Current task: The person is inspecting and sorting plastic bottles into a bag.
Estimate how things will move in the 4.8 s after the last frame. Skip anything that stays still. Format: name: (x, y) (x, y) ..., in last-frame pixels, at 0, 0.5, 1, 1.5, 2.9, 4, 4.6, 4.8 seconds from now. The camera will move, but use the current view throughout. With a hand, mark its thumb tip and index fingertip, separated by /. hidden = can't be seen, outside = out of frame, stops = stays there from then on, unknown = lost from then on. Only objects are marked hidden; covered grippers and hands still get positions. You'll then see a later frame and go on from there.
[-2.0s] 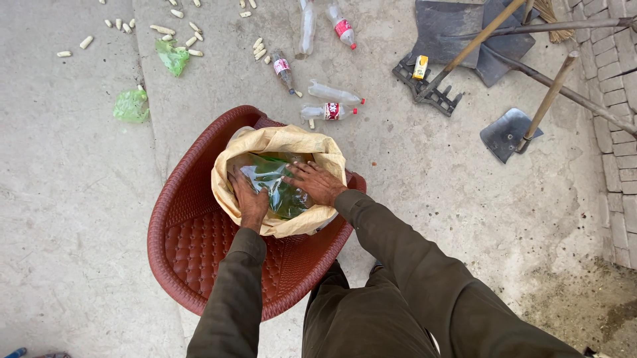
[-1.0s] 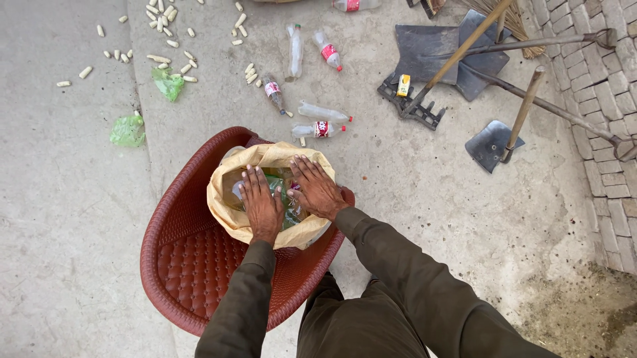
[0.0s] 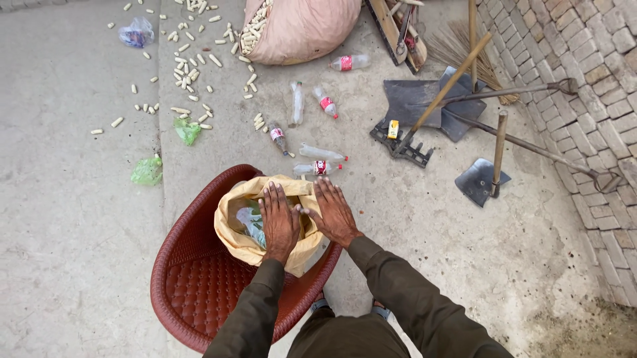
left hand: (296, 206)/(277, 187) (318, 208)/(298, 186) (342, 211)/(321, 188) (376, 214)/(354, 192) (388, 201)/(363, 180) (354, 185)/(331, 159) (354, 179)/(330, 156) (360, 173)/(336, 149)
right hand: (304, 210)/(316, 183) (325, 213)/(337, 186) (357, 219)/(367, 192) (391, 223)/(398, 196) (409, 206)/(417, 179) (372, 187)/(386, 164) (374, 178)/(385, 155) (379, 169)/(389, 147)

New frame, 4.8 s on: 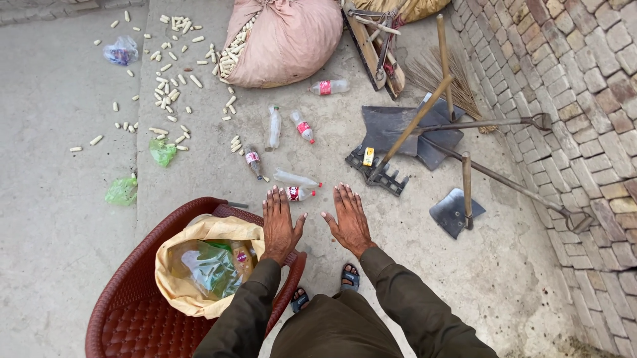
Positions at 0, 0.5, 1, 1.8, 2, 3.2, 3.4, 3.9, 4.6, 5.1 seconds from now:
left hand: (305, 214)/(281, 190) (326, 196)/(301, 173) (329, 194)/(305, 172) (305, 192)/(284, 168) (304, 194)/(284, 169) (316, 179)/(302, 161) (315, 177)/(300, 159) (320, 174)/(307, 158) (310, 180)/(301, 165) (309, 187)/(301, 173)
right hand: (322, 213)/(336, 188) (343, 192)/(353, 167) (349, 189)/(360, 164) (329, 186)/(345, 165) (327, 186)/(344, 167) (330, 174)/(341, 158) (329, 174)/(340, 158) (325, 174)/(335, 160) (319, 175)/(327, 163) (316, 184)/(323, 172)

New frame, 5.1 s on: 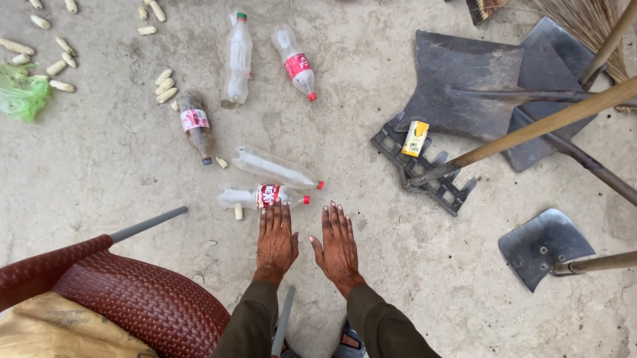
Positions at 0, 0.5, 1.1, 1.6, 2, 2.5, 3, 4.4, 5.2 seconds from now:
large clear plastic bottle with red label and red cap: (265, 196) (265, 196) (266, 201) (268, 208) (275, 203) (297, 182) (310, 178) (309, 181) (314, 175)
left hand: (296, 233)/(283, 204) (290, 222)/(281, 195) (276, 213)/(277, 189) (280, 217)/(283, 194) (286, 215)/(290, 192) (298, 201)/(313, 180) (303, 200)/(311, 178) (297, 209)/(303, 181) (310, 190)/(292, 175)
right hand: (311, 237)/(326, 209) (305, 227)/(315, 203) (305, 224)/(316, 200) (306, 224)/(318, 200) (307, 224)/(320, 200) (319, 215)/(329, 194) (328, 209)/(340, 195) (330, 213)/(341, 198) (345, 224)/(354, 209)

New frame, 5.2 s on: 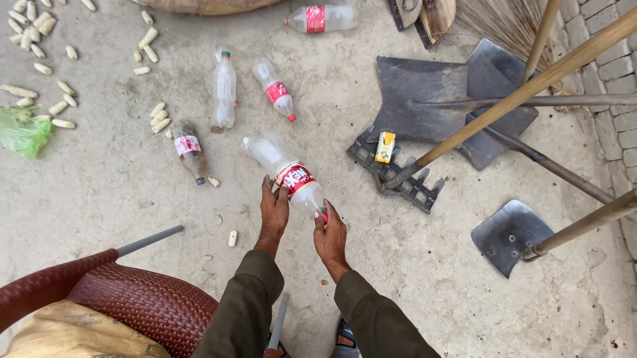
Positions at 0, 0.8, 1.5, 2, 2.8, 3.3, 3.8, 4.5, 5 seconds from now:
large clear plastic bottle with red label and red cap: (289, 176) (314, 190) (367, 272) outside outside hidden hidden hidden hidden
left hand: (284, 187)/(267, 177) (328, 199)/(310, 180) (386, 304)/(347, 242) outside/(417, 311) outside unknown
right hand: (317, 214)/(325, 201) (359, 244)/(355, 220) outside/(406, 285) outside unknown

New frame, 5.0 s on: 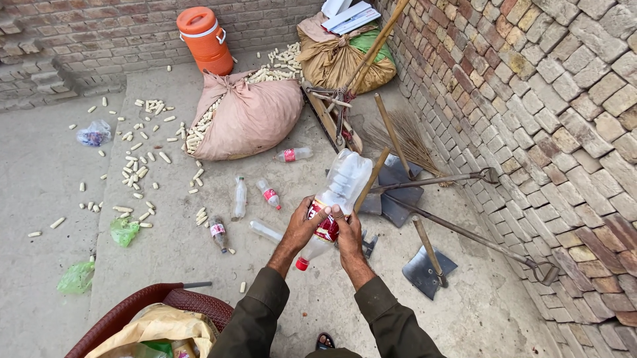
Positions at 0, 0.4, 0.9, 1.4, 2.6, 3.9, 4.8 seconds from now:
large clear plastic bottle with red label and red cap: (331, 207) (336, 202) (343, 216) (328, 230) (269, 238) (240, 274) (260, 276)
left hand: (329, 209)/(322, 200) (340, 221)/(322, 198) (339, 242)/(328, 202) (314, 255)/(284, 209) (262, 248)/(247, 222) (219, 260)/(243, 249) (251, 278)/(255, 258)
right hand: (337, 206)/(335, 204) (346, 206)/(340, 202) (343, 214)/(345, 209) (342, 227)/(338, 222) (295, 254)/(264, 259) (238, 288)/(251, 268) (264, 286)/(270, 274)

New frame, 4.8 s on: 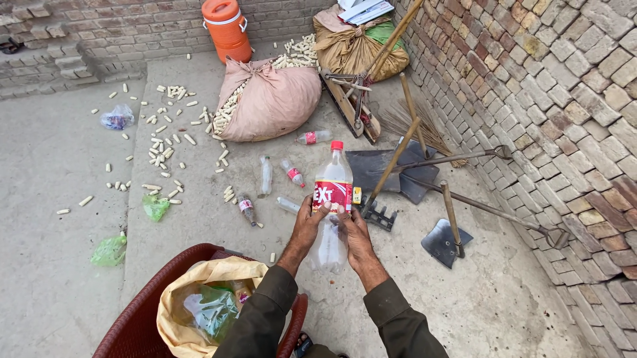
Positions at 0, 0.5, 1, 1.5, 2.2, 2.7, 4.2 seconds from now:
large clear plastic bottle with red label and red cap: (332, 205) (344, 218) (351, 239) (351, 243) (316, 248) (284, 256) (246, 289)
left hand: (328, 203)/(324, 193) (335, 214)/(335, 205) (353, 243)/(336, 224) (351, 249)/(337, 231) (321, 254)/(309, 238) (272, 258)/(278, 246) (239, 293)/(245, 277)
right hand: (341, 209)/(337, 206) (352, 221)/(345, 216) (362, 244)/(353, 239) (369, 244)/(355, 241) (330, 251)/(322, 246) (296, 258)/(287, 250) (256, 293)/(260, 282)

